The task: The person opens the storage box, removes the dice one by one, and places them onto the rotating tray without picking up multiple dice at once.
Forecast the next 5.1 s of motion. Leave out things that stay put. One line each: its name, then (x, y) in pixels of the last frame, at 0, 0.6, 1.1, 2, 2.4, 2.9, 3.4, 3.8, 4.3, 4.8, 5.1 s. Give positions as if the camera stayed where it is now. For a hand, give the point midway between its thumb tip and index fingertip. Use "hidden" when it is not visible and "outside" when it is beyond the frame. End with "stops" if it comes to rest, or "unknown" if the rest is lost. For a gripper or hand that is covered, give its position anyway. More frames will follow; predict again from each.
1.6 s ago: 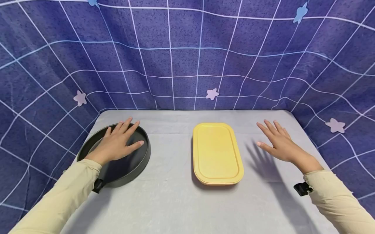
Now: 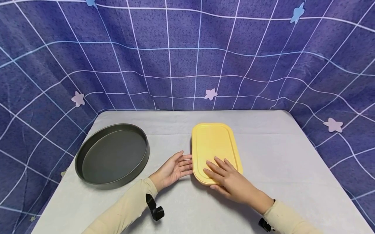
yellow plastic lid: (216, 153) (216, 153) (216, 151) (219, 145) (222, 143) (229, 133) (264, 121) (274, 138) (270, 145) (266, 151) (264, 154)
left hand: (184, 154) (187, 159) (190, 163) stops
right hand: (204, 178) (204, 179) (205, 178) (216, 165) (222, 158) (244, 142) (284, 135) (292, 154) unknown

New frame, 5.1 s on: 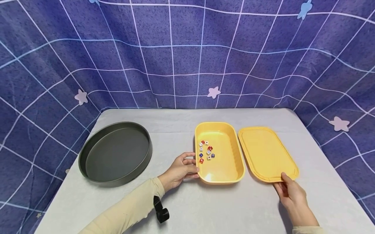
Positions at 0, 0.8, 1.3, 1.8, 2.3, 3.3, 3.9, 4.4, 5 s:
left hand: (194, 162) (194, 162) (194, 162) (194, 163) (180, 152) (77, 137) (80, 152) (81, 155) (80, 157)
right hand: (277, 172) (276, 182) (276, 184) (276, 184) (278, 177) (265, 153) (258, 151) (246, 144) (219, 145)

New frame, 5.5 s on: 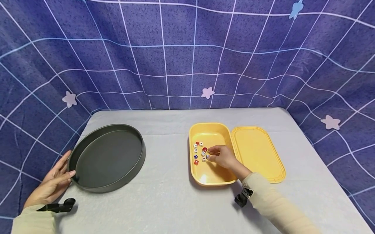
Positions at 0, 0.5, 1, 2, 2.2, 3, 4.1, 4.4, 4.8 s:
blue die: (207, 157) (207, 157) (208, 156) (208, 156) (209, 154) (166, 146) (126, 160) stops
right hand: (205, 154) (204, 157) (204, 158) (203, 158) (203, 157) (161, 148) (121, 161) stops

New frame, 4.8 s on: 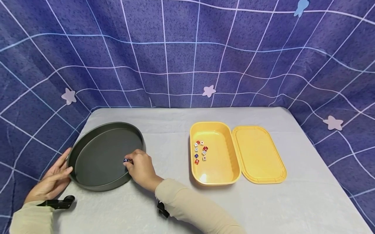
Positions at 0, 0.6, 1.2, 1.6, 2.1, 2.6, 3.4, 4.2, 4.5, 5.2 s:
white die: (204, 159) (204, 159) (204, 159) (204, 159) (204, 159) (204, 159) (204, 159) (204, 153) (193, 145) (152, 145)
right hand: (120, 160) (124, 155) (154, 148) (180, 147) (200, 155) (199, 160) (199, 161) (198, 155) (188, 147) (147, 146)

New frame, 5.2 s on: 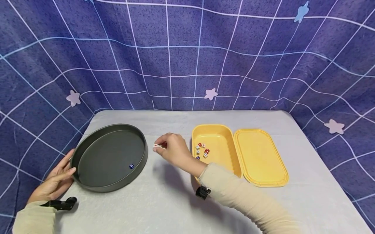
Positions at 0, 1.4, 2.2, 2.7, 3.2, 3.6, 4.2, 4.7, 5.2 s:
white die: (155, 146) (132, 157) (131, 158) (133, 161) (134, 164) stops
right hand: (150, 147) (127, 158) (127, 158) (128, 154) (145, 145) (168, 145) (190, 149) (195, 160) (195, 166)

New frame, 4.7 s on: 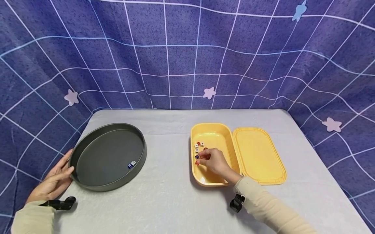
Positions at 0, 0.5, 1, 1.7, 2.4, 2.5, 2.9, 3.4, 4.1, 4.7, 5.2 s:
red die: (197, 162) (197, 163) (197, 162) (199, 159) (179, 147) (173, 147) (152, 151) (134, 152) (132, 154) (133, 157) (142, 147)
right hand: (194, 159) (193, 165) (193, 165) (195, 162) (175, 150) (169, 149) (147, 153) (131, 154) (129, 155) (129, 153) (149, 141)

